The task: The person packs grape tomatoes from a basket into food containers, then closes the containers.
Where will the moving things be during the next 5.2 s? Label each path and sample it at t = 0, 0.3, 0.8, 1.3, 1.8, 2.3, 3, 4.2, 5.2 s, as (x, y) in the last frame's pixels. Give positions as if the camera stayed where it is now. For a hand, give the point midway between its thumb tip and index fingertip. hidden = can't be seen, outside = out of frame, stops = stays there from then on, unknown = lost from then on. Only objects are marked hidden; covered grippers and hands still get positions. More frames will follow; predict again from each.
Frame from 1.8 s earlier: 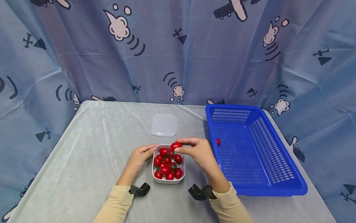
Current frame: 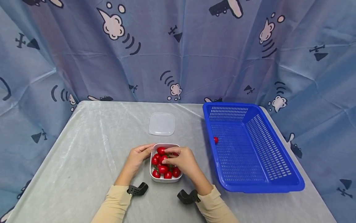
red grape tomato: (216, 140) (216, 140) (216, 140) (216, 140) (216, 140) (216, 140) (218, 133) (195, 132) (173, 151)
right hand: (169, 157) (172, 159) (208, 141) (225, 123) (222, 131) (219, 137) (223, 132) (200, 130) (179, 147)

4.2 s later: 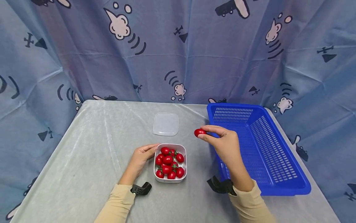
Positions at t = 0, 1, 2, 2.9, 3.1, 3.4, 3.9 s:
red grape tomato: (200, 133) (177, 151) (179, 159) stops
left hand: (165, 147) (165, 147) (165, 146) (159, 120) stops
right hand: (205, 131) (183, 148) (186, 131) (189, 123) (188, 125) (185, 125) (186, 122)

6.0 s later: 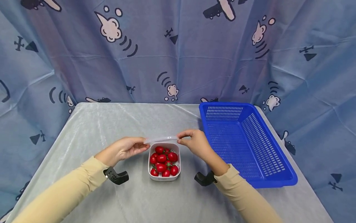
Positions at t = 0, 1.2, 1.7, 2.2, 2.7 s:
translucent square plastic lid: (162, 139) (165, 160) stops
left hand: (153, 141) (156, 158) (156, 147) (156, 144) (155, 159)
right hand: (183, 140) (186, 155) (185, 147) (185, 149) (185, 166)

